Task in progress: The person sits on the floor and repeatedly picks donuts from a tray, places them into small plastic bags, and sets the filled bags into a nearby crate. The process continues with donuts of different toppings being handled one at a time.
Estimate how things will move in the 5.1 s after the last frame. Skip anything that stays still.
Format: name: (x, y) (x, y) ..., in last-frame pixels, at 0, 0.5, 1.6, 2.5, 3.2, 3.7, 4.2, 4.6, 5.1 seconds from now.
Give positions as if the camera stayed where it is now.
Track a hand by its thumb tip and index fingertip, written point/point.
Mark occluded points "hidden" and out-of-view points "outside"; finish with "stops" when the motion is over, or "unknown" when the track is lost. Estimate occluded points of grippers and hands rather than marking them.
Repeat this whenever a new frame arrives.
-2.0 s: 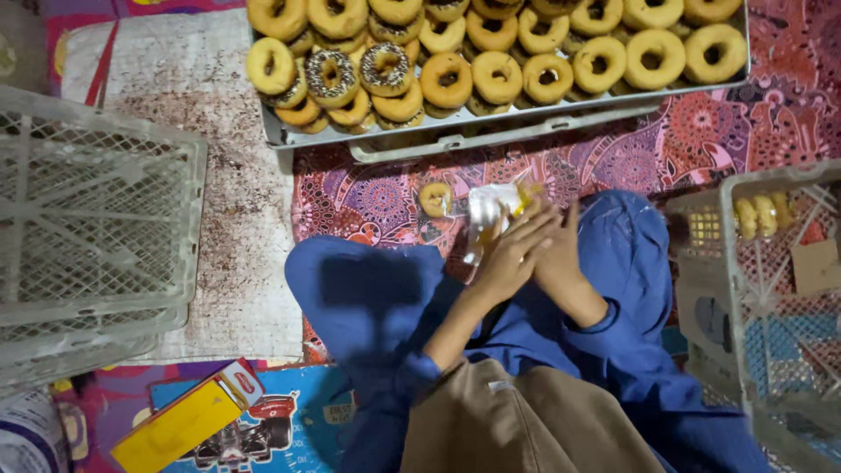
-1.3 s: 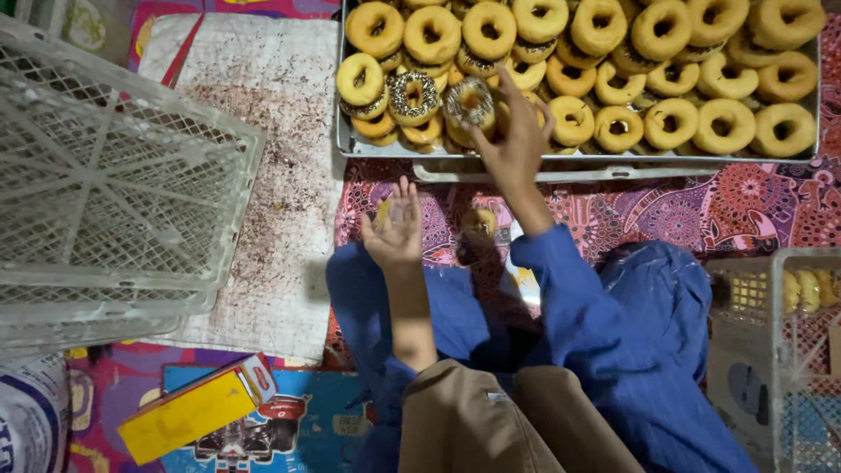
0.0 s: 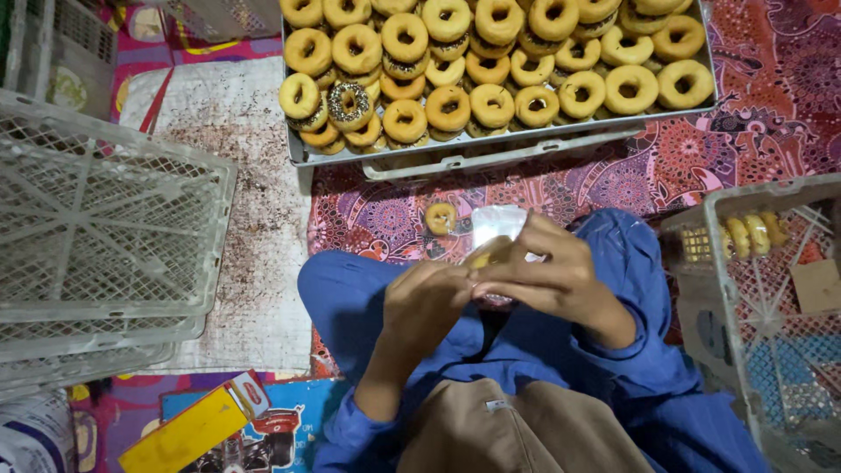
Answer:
chocolate sprinkle donut: (489, 256) (438, 283) (446, 222) (416, 216) hidden hidden hidden hidden hidden
chocolate sprinkle donut: (348, 102) (348, 102) (348, 102) (348, 102) (345, 111) (387, 227) (434, 257) (475, 252) (458, 297)
clear bag with yellow logo: (488, 256) (438, 275) (446, 224) (416, 216) hidden hidden hidden hidden hidden
clear bag with yellow logo: hidden (499, 250) (497, 246) (336, 268) (281, 276) (386, 229) (434, 257) (472, 254) (457, 296)
left hand: (475, 291)/(479, 285) (405, 233)/(406, 236) (463, 227)/(449, 211) (309, 255)/(318, 247) (250, 278)/(255, 263) (353, 222)/(366, 200) (410, 233)/(395, 216) (476, 300)/(484, 285) (445, 284)/(442, 291)
right hand: (492, 298)/(487, 277) (518, 256)/(512, 238) (503, 249)/(500, 245) (373, 148)/(384, 137) (349, 135)/(370, 83) (387, 236)/(415, 159) (449, 259)/(443, 212) (504, 274)/(495, 254) (602, 228)/(606, 207)

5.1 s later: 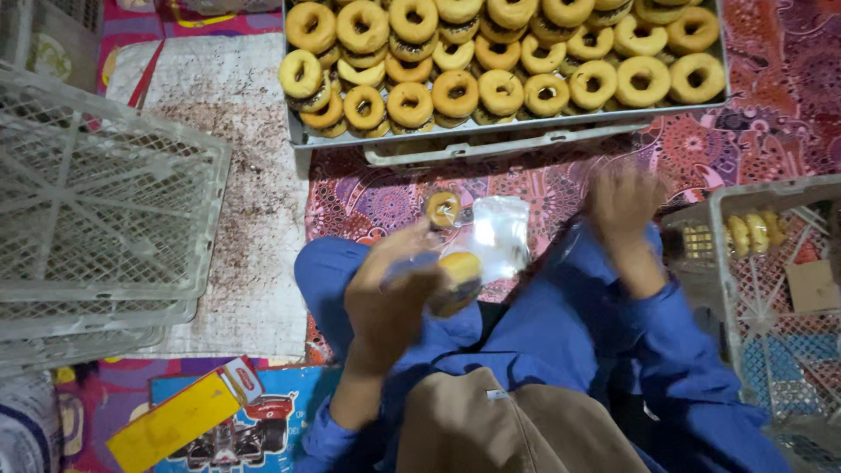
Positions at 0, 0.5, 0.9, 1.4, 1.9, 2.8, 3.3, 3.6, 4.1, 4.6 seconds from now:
small bagged donut: (444, 208) (444, 208) (444, 208) (471, 202) (502, 196) (793, 217) hidden hidden hidden hidden
chocolate sprinkle donut: hidden hidden hidden hidden (502, 202) (779, 217) hidden hidden hidden hidden
chocolate sprinkle donut: (455, 280) (424, 268) (377, 243) (432, 211) (505, 204) hidden hidden hidden hidden hidden
pale yellow donut: (301, 74) (301, 74) (301, 74) (301, 74) (301, 74) (301, 74) (301, 74) (301, 74) (301, 74) (301, 91)
clear bag with yellow logo: hidden hidden hidden hidden (490, 211) (755, 230) hidden hidden hidden hidden
clear bag with yellow logo: (452, 279) (425, 261) (381, 244) (431, 217) (494, 213) hidden hidden hidden hidden hidden
clear bag with yellow logo: (499, 236) (499, 236) (499, 236) (499, 236) (499, 236) (499, 236) (506, 240) (497, 247) (502, 218) (299, 232)
left hand: (441, 266)/(437, 273) (410, 215)/(409, 223) (357, 226)/(354, 231) (417, 233)/(407, 232) (473, 207)/(482, 209) (545, 203)/(551, 204) (499, 285)/(476, 250) (493, 280)/(476, 258) (520, 256)/(520, 225) (262, 224)/(275, 213)
right hand: (598, 216)/(604, 195) (442, 263)/(429, 239) (411, 218)/(409, 220) (436, 227)/(444, 230) (488, 210)/(518, 174) (769, 207)/(803, 206) (516, 250)/(512, 239) (495, 239)/(497, 229) (503, 240)/(502, 231) (302, 95)/(281, 75)

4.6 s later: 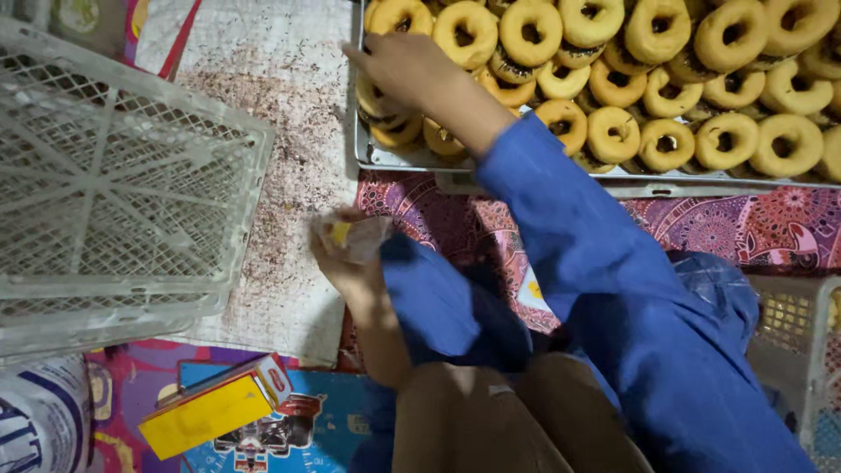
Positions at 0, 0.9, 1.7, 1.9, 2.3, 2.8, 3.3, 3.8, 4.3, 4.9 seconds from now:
pale yellow donut: (380, 81) (510, 278) (692, 415) outside (657, 455) (620, 441) (635, 426) (547, 406) (459, 283) (539, 240)
clear bag with yellow logo: (352, 236) (497, 260) (659, 383) (680, 436) (635, 426) (608, 422) (624, 413) (540, 386) (462, 282) (539, 240)
left hand: (317, 235)/(332, 225) (471, 251)/(473, 198) (615, 404)/(639, 403) (618, 438)/(636, 434) (597, 428)/(607, 437) (585, 430)/(597, 427) (590, 400)/(598, 394) (487, 277)/(485, 275) (425, 277)/(418, 284) (595, 262)/(597, 262)
right hand: (379, 84)/(357, 55) (539, 309)/(536, 263) (675, 405)/(667, 402) (634, 431)/(658, 446) (628, 431)/(623, 422) (629, 419)/(627, 407) (581, 388)/(582, 374) (622, 291)/(607, 246) (506, 263)/(505, 278) (574, 290)/(573, 281)

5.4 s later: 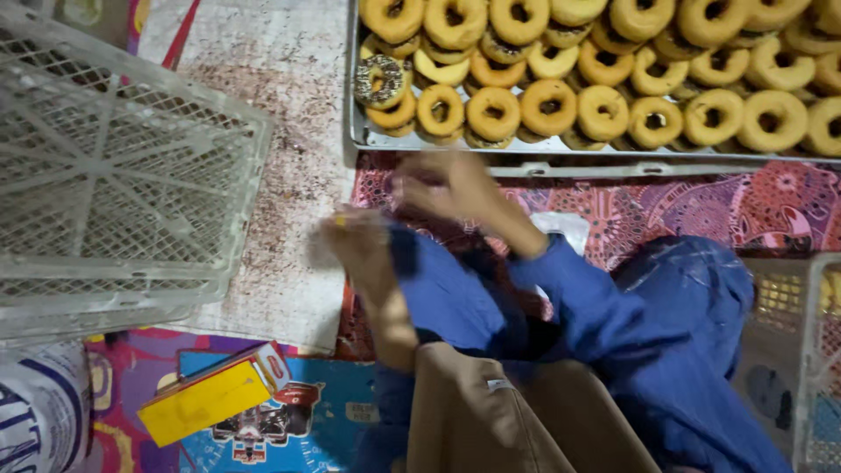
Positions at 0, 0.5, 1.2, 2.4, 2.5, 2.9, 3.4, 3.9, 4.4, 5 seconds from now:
chocolate sprinkle donut: (380, 80) (405, 140) (522, 275) (519, 283) (498, 252) (489, 239) (530, 212) stops
golden donut with sprinkles: (712, 117) (712, 117) (712, 117) (712, 117) (712, 117) (712, 117) (712, 117) (712, 117) (721, 120) (553, 223)
clear bag with yellow logo: (352, 231) (362, 215) (518, 289) (523, 278) (502, 254) (488, 240) (528, 214) stops
clear bag with yellow logo: hidden hidden hidden (568, 256) (568, 256) (568, 256) (561, 247) (567, 218) (529, 199) (569, 230)
left hand: (323, 223)/(331, 216) (329, 214)/(345, 192) (472, 243)/(451, 213) (494, 227)/(490, 229) (466, 235)/(461, 235) (458, 232)/(453, 240) (558, 231)/(544, 213) (508, 185)/(522, 184) (485, 180)/(509, 175) (550, 225)/(542, 184)
right hand: (400, 196)/(398, 174) (416, 157)/(437, 124) (534, 284)/(532, 272) (531, 248)/(530, 230) (512, 235)/(510, 237) (525, 254)/(529, 265) (556, 258)/(554, 254) (597, 241)/(585, 209) (708, 152)/(748, 113) (594, 268)/(606, 247)

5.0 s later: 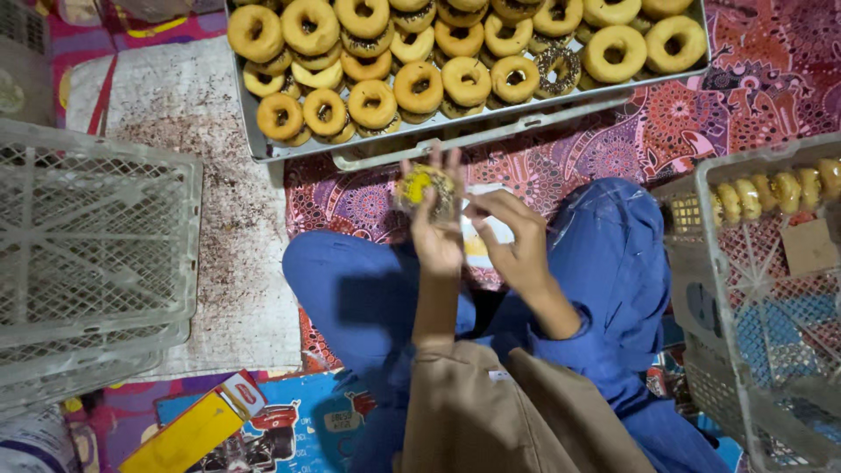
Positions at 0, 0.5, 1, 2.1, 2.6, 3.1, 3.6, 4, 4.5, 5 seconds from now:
pale yellow donut: hidden hidden hidden (438, 190) (560, 197) (709, 241) (700, 257) hidden hidden hidden
chocolate sprinkle donut: (437, 194) (437, 194) (437, 194) (437, 201) (551, 209) (693, 249) (682, 263) hidden hidden hidden
golden donut with sprinkles: (431, 193) (516, 277) (472, 253) (437, 204) (575, 202) (716, 250) stops
clear bag with yellow logo: hidden hidden hidden (438, 190) (560, 197) (709, 241) (700, 257) hidden hidden hidden
clear bag with yellow logo: (436, 196) (436, 196) (436, 196) (437, 201) (551, 209) (693, 249) (682, 263) hidden hidden hidden
clear bag with yellow logo: (426, 192) (513, 271) (469, 253) (437, 208) (552, 216) (685, 259) (670, 278) hidden hidden hidden
clear bag with yellow logo: (484, 226) (484, 226) (484, 226) (484, 226) (484, 226) (504, 220) (474, 231) (474, 231) (471, 229) (487, 208)
left hand: (430, 195)/(418, 162) (490, 250)/(479, 245) (455, 261)/(451, 260) (426, 197)/(404, 183) (500, 212)/(491, 208) (540, 182)/(550, 187) (477, 188)/(491, 196) (440, 215)/(454, 216) (477, 266)/(456, 241) (512, 222)/(516, 210)
right hand: (466, 221)/(467, 199) (532, 228)/(530, 222) (539, 190)/(529, 180) (448, 192)/(460, 192) (545, 221)/(568, 189) (682, 261)/(750, 229) (728, 266)/(717, 266) (713, 251)/(702, 250) (470, 219)/(467, 203) (502, 221)/(500, 196)

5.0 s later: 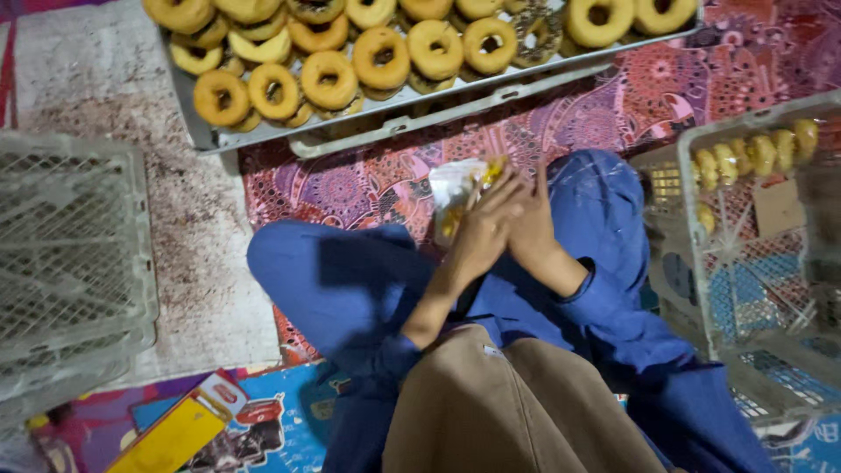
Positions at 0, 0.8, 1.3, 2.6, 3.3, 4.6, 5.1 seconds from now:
large yellow donut with sprinkles: (599, 16) (609, 3) (444, 204) (478, 254) (378, 228) (421, 166) (421, 166)
clear bag with yellow logo: (476, 191) (401, 182) (434, 202) (475, 254) (378, 228) (421, 167) (421, 167)
clear bag with yellow logo: hidden (472, 204) (472, 204) (472, 204) (472, 204) (572, 152) (607, 153)
left hand: (505, 210)/(509, 195) (364, 171)/(385, 152) (391, 190)/(403, 164) (481, 307)/(485, 295) (342, 220)/(339, 225) (476, 192)/(481, 195) (500, 168)/(489, 143)
right hand: (493, 206)/(491, 178) (584, 37)/(606, 2) (463, 227)/(472, 187) (522, 304)/(503, 288) (401, 211)/(397, 213) (557, 188)/(558, 173) (543, 192)/(558, 145)

